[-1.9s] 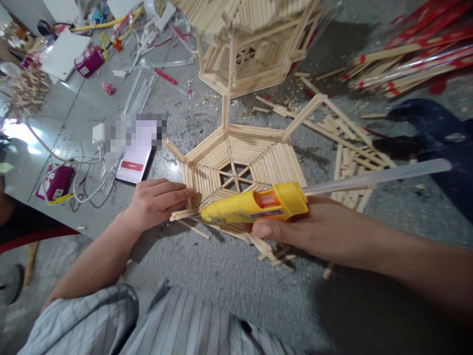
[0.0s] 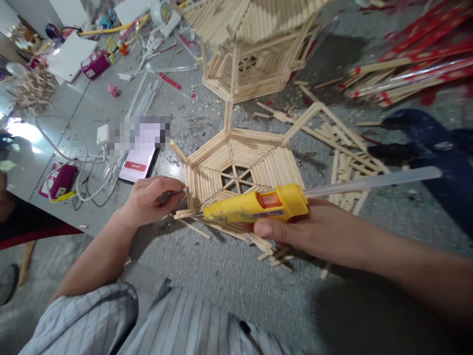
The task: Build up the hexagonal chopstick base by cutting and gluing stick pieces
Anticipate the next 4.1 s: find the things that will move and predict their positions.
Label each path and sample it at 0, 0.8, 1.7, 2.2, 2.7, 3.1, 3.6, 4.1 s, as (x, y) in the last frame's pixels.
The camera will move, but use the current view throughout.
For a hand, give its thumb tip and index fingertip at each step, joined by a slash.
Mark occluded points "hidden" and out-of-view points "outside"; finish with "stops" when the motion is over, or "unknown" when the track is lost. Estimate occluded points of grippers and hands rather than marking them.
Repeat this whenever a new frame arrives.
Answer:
yellow hot glue gun: (260, 207) (309, 235) outside hidden outside (448, 227) (432, 230) (397, 255)
thin wooden chopstick piece: (195, 229) (195, 229) (195, 229) (195, 229) (194, 226) (194, 227) (189, 219) (176, 223)
left hand: (180, 196)/(184, 193) (186, 207)/(191, 203) (210, 208)/(209, 202) (190, 221)/(193, 212) (195, 234)/(193, 221) (190, 225)/(189, 222) (184, 222)/(196, 218) (182, 221)/(177, 214)
right hand: (246, 227)/(231, 218) (304, 260)/(266, 227) (343, 212)/(367, 197) (364, 213)/(395, 213) (342, 212)/(365, 215) (330, 217)/(353, 208) (325, 220)/(345, 206) (309, 238)/(330, 233)

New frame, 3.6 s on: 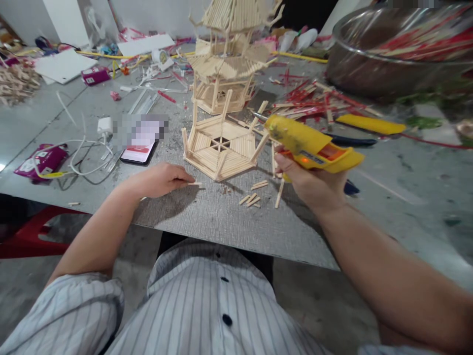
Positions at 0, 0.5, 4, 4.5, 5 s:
yellow hot glue gun: (309, 147) (301, 161) (290, 167) stops
thin wooden chopstick piece: (188, 183) (186, 171) (199, 173) (201, 171) (202, 170)
left hand: (186, 184)/(194, 185) (192, 166)/(185, 169) (198, 163)/(198, 168) stops
right hand: (273, 156)/(281, 150) (268, 167)/(276, 165) (256, 181)/(264, 178) (258, 181)/(260, 173) (258, 181)/(263, 174)

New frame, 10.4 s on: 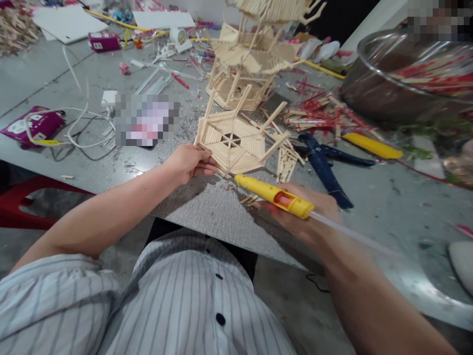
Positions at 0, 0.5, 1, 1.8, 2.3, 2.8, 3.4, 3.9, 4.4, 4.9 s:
yellow hot glue gun: (275, 196) (290, 191) hidden hidden hidden hidden hidden outside outside outside
blue ratchet cutter: (319, 158) (319, 158) (319, 158) (319, 158) (319, 158) (319, 158) (319, 158) (319, 158) (319, 158) (330, 147)
thin wooden chopstick piece: (213, 162) (212, 161) (212, 161) (211, 160) (211, 159) (211, 159) (213, 168) (231, 165) (261, 169) (241, 156)
left hand: (211, 153)/(214, 157) (209, 153)/(215, 157) (209, 151)/(215, 156) (208, 152)/(215, 156) (207, 151)/(217, 154) (208, 152)/(213, 156) (213, 159)/(215, 165) (234, 162)/(222, 166) (264, 170)/(255, 174) (248, 148)/(243, 154)

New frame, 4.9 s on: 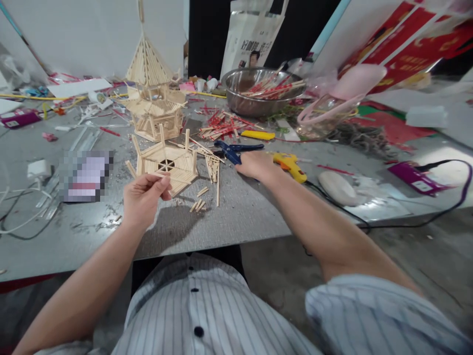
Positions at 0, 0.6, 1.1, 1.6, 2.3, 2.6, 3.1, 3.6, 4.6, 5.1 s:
blue ratchet cutter: (234, 152) (261, 102) (273, 103) (245, 123) (218, 160) (214, 163) (213, 165) (214, 166) stops
thin wooden chopstick piece: (166, 185) (183, 186) (205, 168) (229, 189) (174, 146) (182, 153) (188, 162) stops
left hand: (168, 179)/(167, 183) (187, 189)/(188, 185) (218, 170)/(218, 171) (229, 187)/(229, 188) (164, 146)/(167, 150) (174, 153)/(178, 156) (181, 157)/(185, 160) (183, 158)/(187, 161) stops
right hand: (235, 166)/(239, 166) (260, 140)/(266, 142) (260, 147)/(266, 155) (239, 155)/(233, 147) (218, 177)/(218, 155) (216, 177)/(219, 153) (214, 178)/(221, 155) (216, 177)/(222, 155) (217, 176)/(222, 156) (218, 176)/(222, 159)

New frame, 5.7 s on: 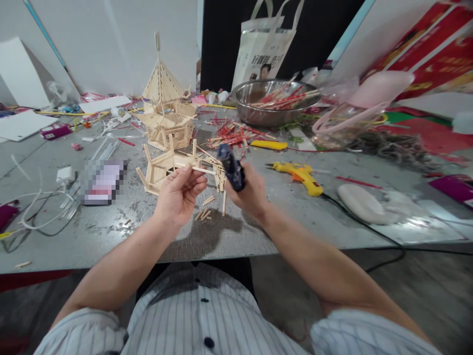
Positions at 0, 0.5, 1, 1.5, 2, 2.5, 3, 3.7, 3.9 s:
blue ratchet cutter: (231, 168) (220, 174) (219, 174) (220, 175) (223, 177) (223, 175) (231, 155) (230, 169) (231, 171)
thin wooden chopstick piece: (195, 169) (190, 165) (192, 166) (193, 168) (194, 170) (194, 171) (187, 171) (160, 198) (161, 196)
left hand: (188, 167)/(194, 171) (186, 165)/(190, 169) (189, 167)/(190, 171) (190, 168)/(192, 173) (191, 168)/(194, 174) (192, 168)/(194, 173) (183, 166)/(179, 177) (160, 195)/(160, 198) (161, 193)/(163, 196)
right hand: (226, 182)/(231, 169) (222, 185)/(227, 165) (223, 186)/(227, 166) (223, 186)/(227, 167) (224, 185)/(227, 170) (224, 184)/(228, 171) (225, 174)/(237, 160) (225, 182)/(242, 169) (226, 183)/(243, 170)

